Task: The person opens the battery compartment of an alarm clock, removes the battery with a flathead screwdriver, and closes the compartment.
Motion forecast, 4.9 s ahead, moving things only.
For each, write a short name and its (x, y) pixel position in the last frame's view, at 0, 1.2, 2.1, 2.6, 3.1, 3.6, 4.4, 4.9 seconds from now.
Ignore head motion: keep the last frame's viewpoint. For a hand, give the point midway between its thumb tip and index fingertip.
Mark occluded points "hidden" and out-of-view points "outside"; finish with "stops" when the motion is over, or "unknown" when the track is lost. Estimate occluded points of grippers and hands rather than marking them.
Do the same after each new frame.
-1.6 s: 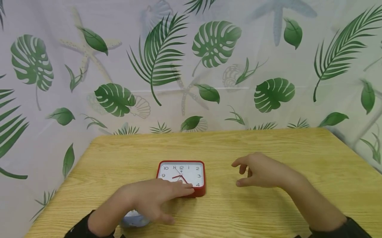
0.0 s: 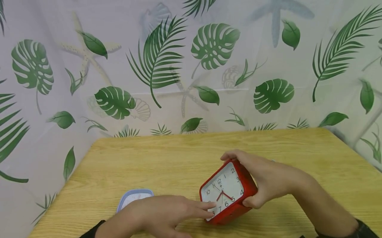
red alarm clock: (228, 192) (220, 189) (227, 202) (228, 204) (229, 202) (216, 199) stops
left hand: (210, 218) (208, 194) (208, 209) (208, 215) (214, 222) (206, 219) (204, 216) (203, 216)
right hand: (234, 174) (221, 175) (221, 192) (224, 190) (258, 174) (247, 178) (228, 203) (229, 202)

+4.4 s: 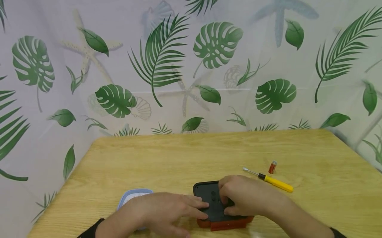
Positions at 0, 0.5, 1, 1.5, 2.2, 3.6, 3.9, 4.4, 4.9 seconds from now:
black battery cover: (224, 207) (224, 207) (222, 206) (223, 201) (244, 175) (256, 188) stops
yellow-handled flathead screwdriver: (269, 179) (269, 179) (269, 179) (269, 179) hidden (268, 177) (269, 180) (249, 161) (231, 161)
right hand: (229, 204) (230, 203) (231, 201) (229, 197) (251, 173) (265, 172) (268, 176) (252, 159) (235, 147)

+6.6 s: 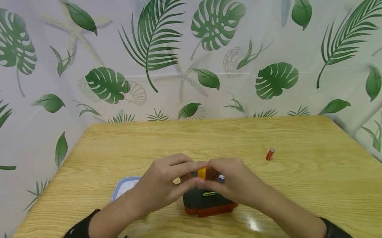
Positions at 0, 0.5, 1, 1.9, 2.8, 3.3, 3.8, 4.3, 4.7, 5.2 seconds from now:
yellow-handled flathead screwdriver: (202, 175) (194, 180) (185, 180) (187, 180) (183, 184) (175, 196) stops
left hand: (208, 168) (199, 169) (186, 173) (194, 174) (188, 181) (175, 196) (178, 194) (180, 195) (178, 196) (180, 193)
right hand: (205, 177) (225, 182) (226, 184) unknown

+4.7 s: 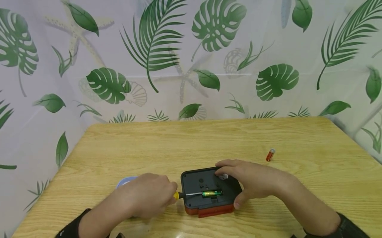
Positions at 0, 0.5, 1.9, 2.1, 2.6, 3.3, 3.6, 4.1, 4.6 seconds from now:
yellow-handled flathead screwdriver: (177, 196) (178, 194) (181, 214) stops
green battery: (213, 193) (212, 193) (212, 194) (212, 194) (212, 194) (213, 194) (214, 193) (222, 182) (231, 171)
left hand: (179, 196) (181, 194) (191, 200) (191, 198) (193, 191) (194, 201) stops
right hand: (227, 185) (227, 185) (226, 185) (224, 184) (210, 192) (213, 194) (216, 195) (221, 188) (232, 170)

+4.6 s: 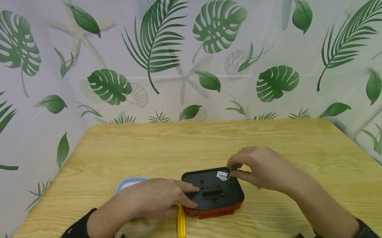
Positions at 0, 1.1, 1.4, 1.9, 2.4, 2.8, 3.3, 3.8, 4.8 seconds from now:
black battery cover: (253, 178) (253, 178) (253, 178) (253, 178) (253, 178) (253, 178) (254, 180) (254, 179) (240, 169)
green battery: (232, 172) (285, 159) (281, 161) stops
right hand: (232, 171) (280, 149) (277, 151) (276, 154) (268, 152) (252, 170) (251, 177) (252, 178) (247, 168)

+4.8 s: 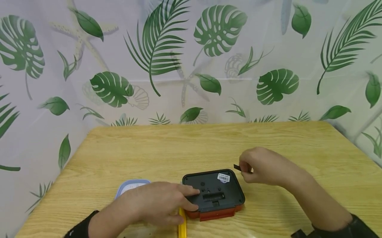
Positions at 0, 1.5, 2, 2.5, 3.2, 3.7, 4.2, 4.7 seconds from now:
red alarm clock: (214, 194) (218, 195) (218, 205) (220, 207) (218, 207) (216, 187) (213, 169) (208, 168)
black battery cover: (241, 169) (216, 198) (222, 208) (224, 210) (224, 209) (221, 190) (221, 176) (220, 176)
left hand: (197, 208) (202, 214) (208, 220) (211, 223) (199, 201) (202, 179) (202, 164) (203, 164)
right hand: (248, 170) (225, 197) (221, 191) (221, 192) (223, 195) (223, 176) (222, 163) (220, 160)

